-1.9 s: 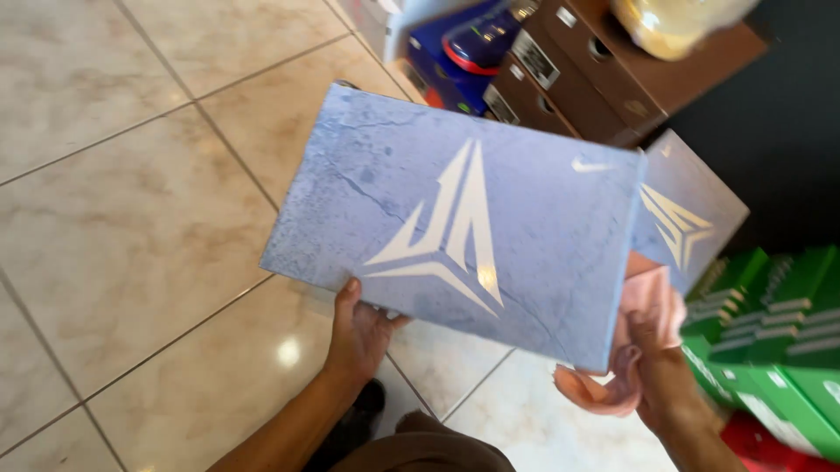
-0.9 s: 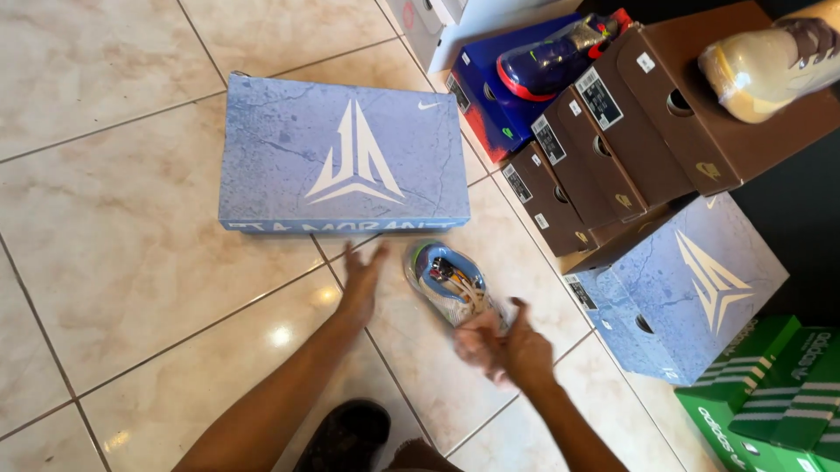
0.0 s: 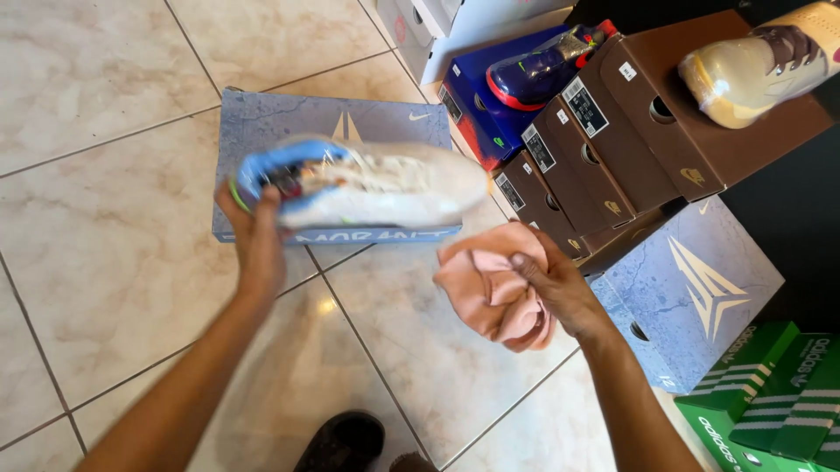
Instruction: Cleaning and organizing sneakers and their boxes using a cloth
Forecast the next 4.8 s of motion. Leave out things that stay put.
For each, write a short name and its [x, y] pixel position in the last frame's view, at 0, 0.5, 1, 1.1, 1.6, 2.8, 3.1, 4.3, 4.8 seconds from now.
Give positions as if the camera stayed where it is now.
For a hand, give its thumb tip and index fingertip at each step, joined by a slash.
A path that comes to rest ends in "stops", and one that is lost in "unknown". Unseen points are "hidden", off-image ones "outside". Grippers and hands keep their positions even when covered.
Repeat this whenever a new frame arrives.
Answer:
light blue Ja Morant shoebox: [689, 291] [689, 291] [689, 291] [689, 291] [711, 283] [597, 350] [627, 351] [615, 352] [603, 352]
white sneaker with blue collar: [361, 184] [336, 135] stops
pink cloth: [496, 285] [615, 436] [767, 340] [695, 308] [694, 307] [703, 325] [531, 332] [530, 348] [681, 306]
left hand: [272, 194]/[242, 174] [271, 142]/[209, 128] [543, 386]/[547, 367] [583, 390]/[581, 368] [625, 363]/[646, 327] [521, 415]/[516, 394] [520, 412]/[509, 405] [507, 401]/[508, 391] [521, 407]/[527, 396]
right hand: [518, 262]/[518, 235] [611, 454]/[596, 424] [719, 345]/[737, 334] [674, 345]/[680, 326] [672, 335]/[684, 332] [674, 320]/[694, 307] [532, 367]/[521, 327] [522, 382]/[523, 348] [651, 308]/[672, 294]

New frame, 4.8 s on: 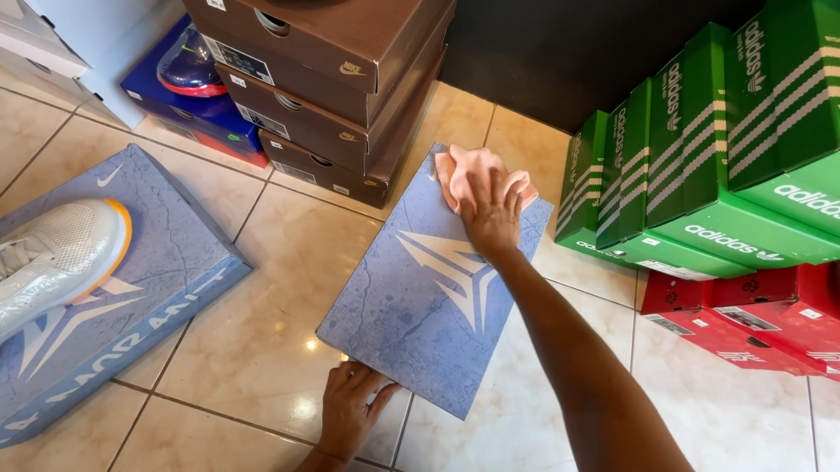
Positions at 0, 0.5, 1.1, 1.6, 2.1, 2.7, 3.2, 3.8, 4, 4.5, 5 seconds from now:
pink cloth: [480, 181] [474, 173] [417, 227] [431, 228] [473, 170] [470, 169] [397, 345] [485, 178] [486, 176] [485, 177] [476, 166]
left hand: [397, 388]/[396, 374] [409, 401]/[407, 392] [407, 405]/[413, 384] [407, 406]/[415, 380] [408, 406]/[416, 383] [407, 406]/[416, 382] [400, 406]/[410, 384] [397, 409]/[415, 379] stops
right hand: [457, 203]/[469, 174] [451, 182]/[462, 163] [413, 248]/[400, 230] [415, 247]/[408, 216] [454, 181]/[462, 159] [453, 180]/[459, 160] [403, 371]/[377, 350] [457, 166]/[484, 160] [470, 158]/[485, 161] [454, 165]/[480, 161] [450, 174]/[450, 151]

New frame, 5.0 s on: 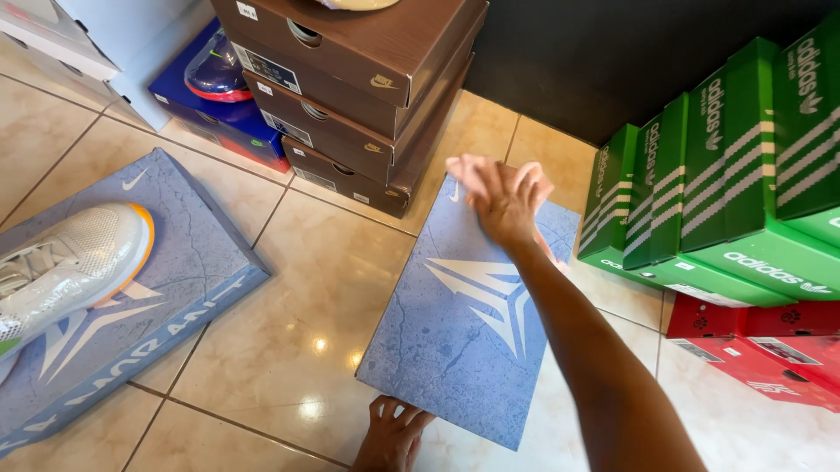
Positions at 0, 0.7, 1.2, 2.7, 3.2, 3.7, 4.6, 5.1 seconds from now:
light blue Ja Morant shoebox: [470, 304] [474, 302] [476, 308] [485, 303] [482, 297] [490, 294] [488, 291] [485, 285]
pink cloth: [501, 186] [506, 250] [477, 191] [468, 209] [441, 362] [507, 200] [512, 235] [516, 187]
left hand: [416, 437]/[438, 408] [397, 384]/[388, 359] [389, 328]/[388, 302] [384, 328]/[390, 306] [396, 337]/[393, 302] [449, 367]/[424, 310] [445, 365]/[411, 309] [447, 360]/[419, 311]
right hand: [475, 194]/[474, 170] [486, 273]/[486, 244] [450, 193]/[467, 167] [444, 213]/[445, 182] [423, 417]/[401, 370] [491, 205]/[482, 190] [495, 266]/[496, 232] [480, 172]/[509, 166]

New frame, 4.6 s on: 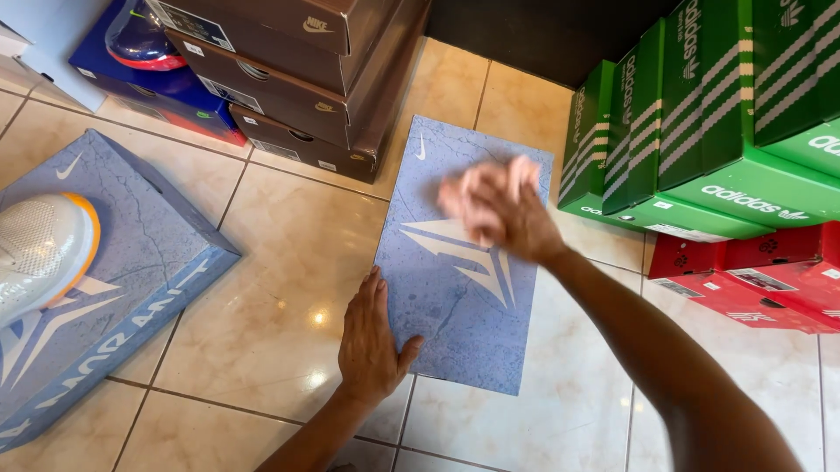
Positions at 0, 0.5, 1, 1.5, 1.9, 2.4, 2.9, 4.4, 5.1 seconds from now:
light blue Ja Morant shoebox: [462, 256] [461, 249] [464, 255] [461, 258] [465, 257] [457, 253] [463, 249] [434, 254] [419, 272]
pink cloth: [486, 194] [490, 144] [418, 287] [506, 186] [432, 307] [515, 144] [547, 257] [487, 427] [513, 369]
left hand: [423, 335]/[383, 281] [426, 330]/[393, 283] [398, 344]/[364, 285] [398, 342]/[372, 281] [409, 347]/[385, 286] [379, 331]/[352, 286] [355, 327]/[379, 299] [348, 352]/[354, 337] [322, 345]/[374, 343]
right hand: [471, 229]/[469, 192] [450, 130]/[481, 122] [424, 324]/[378, 290] [470, 205]/[475, 173] [419, 354]/[389, 331] [512, 151]/[508, 131] [547, 283]/[530, 280] [490, 350]/[470, 363] [526, 388]/[509, 357]

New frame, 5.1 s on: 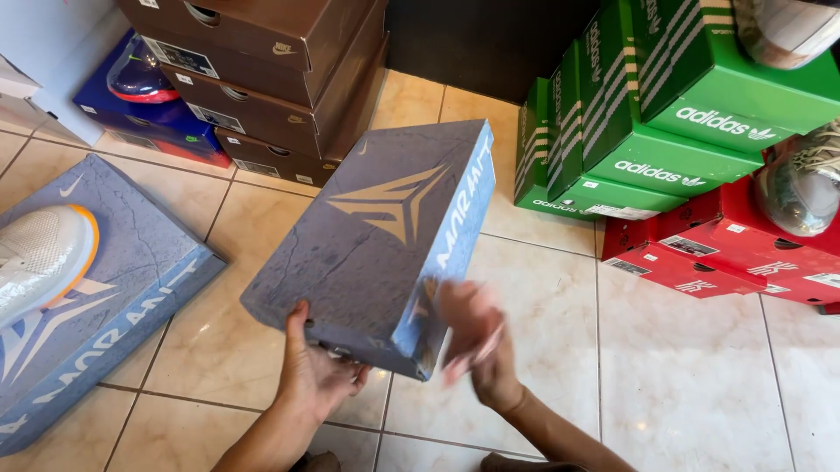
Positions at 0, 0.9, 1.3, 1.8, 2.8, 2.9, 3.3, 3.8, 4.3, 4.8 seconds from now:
light blue Ja Morant shoebox: [381, 243] [349, 279] [343, 277] [343, 273] [343, 269] [342, 270] [347, 266] [347, 268] [354, 250] [396, 258]
pink cloth: [467, 328] [285, 279] [404, 184] [381, 195] [427, 188] [436, 190] [257, 271] [412, 196] [397, 217] [476, 218]
left hand: [300, 306]/[349, 317] [239, 312]/[269, 306] [226, 292]/[255, 301] [239, 280]/[232, 283] [236, 289]/[221, 292] [233, 287]/[217, 287] [210, 298]/[200, 285] [241, 285]/[212, 279] [241, 249]/[236, 234] [284, 236]/[286, 229]
right hand: [478, 341]/[465, 319] [299, 311]/[281, 277] [380, 201]/[390, 176] [346, 198]/[355, 183] [415, 205]/[432, 182] [426, 209]/[443, 184] [247, 300]/[234, 271] [388, 212]/[401, 183] [381, 250]/[375, 224] [471, 250]/[478, 220]

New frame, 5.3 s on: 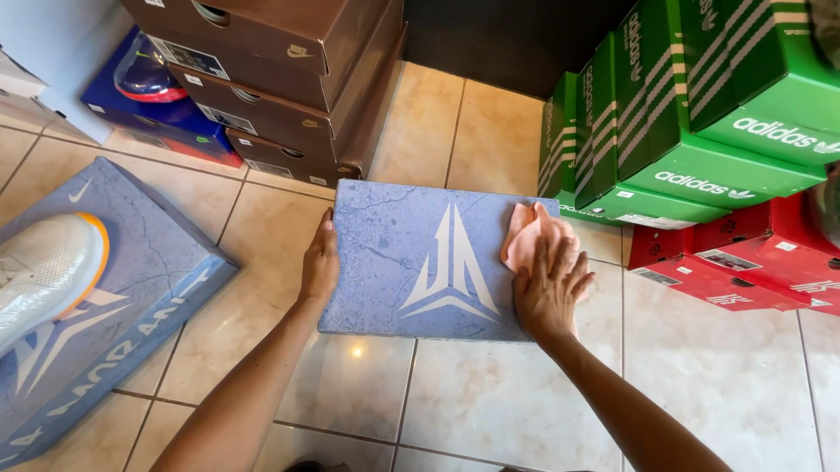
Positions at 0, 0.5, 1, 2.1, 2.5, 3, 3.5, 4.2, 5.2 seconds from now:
light blue Ja Morant shoebox: [79, 308] [79, 308] [79, 308] [79, 308] [79, 308] [79, 308] [79, 308] [79, 308] [124, 321]
light blue Ja Morant shoebox: [444, 262] [457, 256] [451, 259] [428, 222] [431, 176] [438, 160] [452, 133] stops
white sneaker with blue collar: [35, 273] [35, 273] [35, 273] [35, 273] [35, 273] [35, 273] [35, 273] [35, 273] [51, 352]
pink cloth: [538, 240] [386, 239] [557, 221] [475, 298] [435, 251] [445, 234] [467, 201] [473, 209] [249, 303]
left hand: [330, 221]/[332, 207] [364, 240]/[341, 192] [365, 230]/[344, 226] [404, 330]/[385, 319] [361, 330]/[359, 317] [362, 274]/[336, 235] [406, 209]/[396, 177] [245, 426]/[238, 405] outside
right hand: [519, 271]/[537, 240] [361, 276]/[354, 245] [556, 245]/[561, 214] [485, 326]/[482, 292] [468, 285]/[447, 239] [475, 268]/[463, 223] [497, 235]/[486, 192] [489, 232]/[486, 204] [193, 283]/[224, 265]

